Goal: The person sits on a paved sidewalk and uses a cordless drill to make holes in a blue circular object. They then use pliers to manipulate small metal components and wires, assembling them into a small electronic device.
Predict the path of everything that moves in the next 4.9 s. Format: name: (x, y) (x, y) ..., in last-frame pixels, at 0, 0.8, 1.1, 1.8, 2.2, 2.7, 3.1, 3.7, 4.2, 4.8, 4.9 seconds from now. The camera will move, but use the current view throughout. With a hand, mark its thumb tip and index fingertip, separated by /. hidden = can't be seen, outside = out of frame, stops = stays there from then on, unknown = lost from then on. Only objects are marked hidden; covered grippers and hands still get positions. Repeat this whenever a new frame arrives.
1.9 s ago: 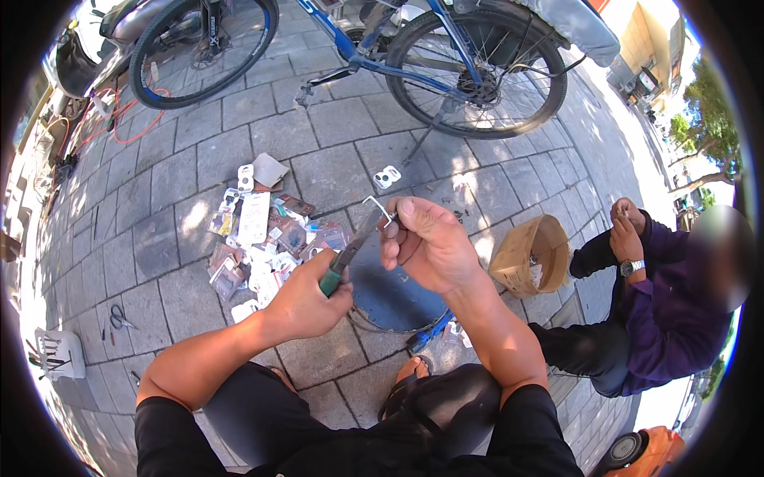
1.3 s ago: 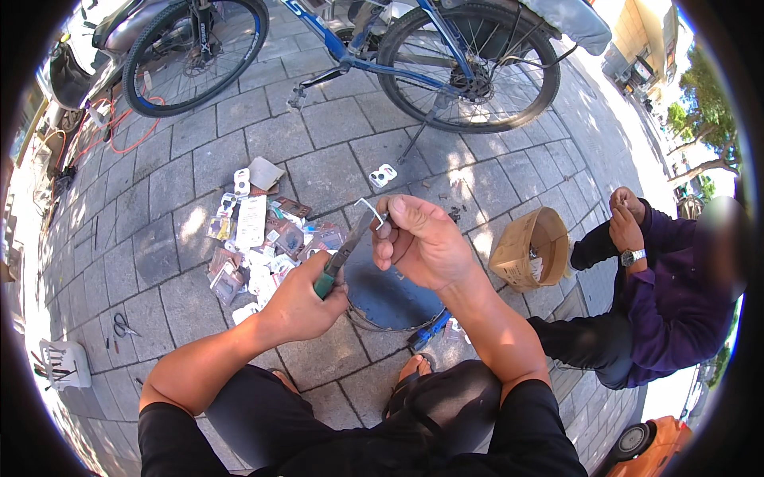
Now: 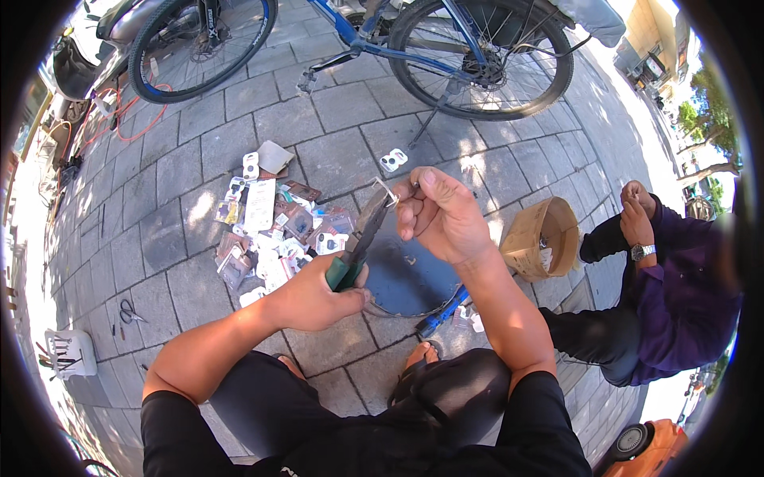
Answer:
green-handled pliers: (356, 248) (340, 258) (290, 275) (247, 349) stops
small bent metal piece: (387, 191) (390, 219) (399, 217) (342, 234) (353, 260) (346, 250) (347, 249) (341, 253) (339, 250) stops
left hand: (366, 299)/(351, 294) (339, 285)/(335, 281) (284, 298)/(275, 296) (327, 258)/(333, 233) (338, 264)/(344, 253) (327, 251)/(339, 251) (331, 273)/(332, 262) (320, 262)/(336, 260) (306, 242)/(329, 250) (319, 253)/(325, 257) (322, 256)/(328, 260)
right hand: (426, 170)/(414, 184) (403, 210)/(410, 221) (406, 216)/(408, 224) (357, 258)/(358, 241) (364, 273)/(359, 253) (361, 264)/(359, 229) (361, 263)/(359, 236) (363, 262)/(359, 236) (352, 273)/(350, 245) (355, 262)/(353, 240) (354, 261)/(352, 237)

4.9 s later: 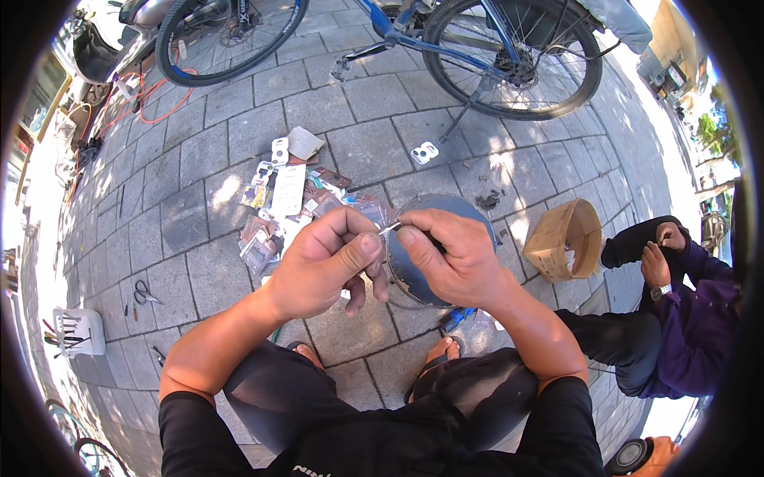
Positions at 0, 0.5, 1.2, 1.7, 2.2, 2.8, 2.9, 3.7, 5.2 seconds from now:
left hand: (368, 236)/(372, 241) (359, 226)/(375, 239) (357, 220)/(370, 233) (372, 230)/(378, 241) (375, 234)/(379, 242) (371, 229)/(383, 236) (368, 227)/(382, 233) (359, 235)/(370, 222) (372, 245)/(373, 223)

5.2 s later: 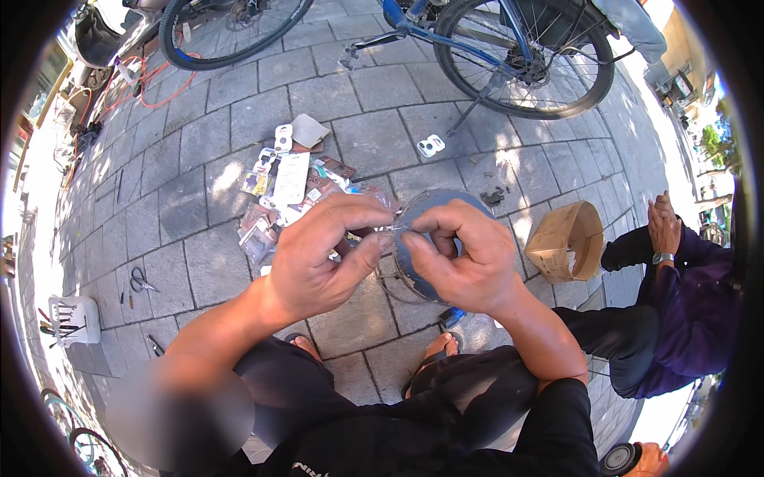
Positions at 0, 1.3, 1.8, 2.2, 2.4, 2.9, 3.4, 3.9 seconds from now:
small bent metal piece: (392, 228) (397, 241) (398, 226) (394, 223) (397, 228) (401, 237) (396, 243) (391, 239)
left hand: (385, 242)/(388, 218) (388, 254)/(388, 237) (383, 248)/(384, 223) (385, 238)/(381, 220) (385, 241)/(382, 225) (386, 246)/(385, 234) stops
right hand: (407, 245)/(417, 221) (413, 247)/(413, 242) (411, 244)/(414, 218) (408, 241)/(410, 220) (404, 248)/(411, 231) (409, 251)/(415, 240) (411, 249)/(412, 245) (415, 252)/(412, 221)

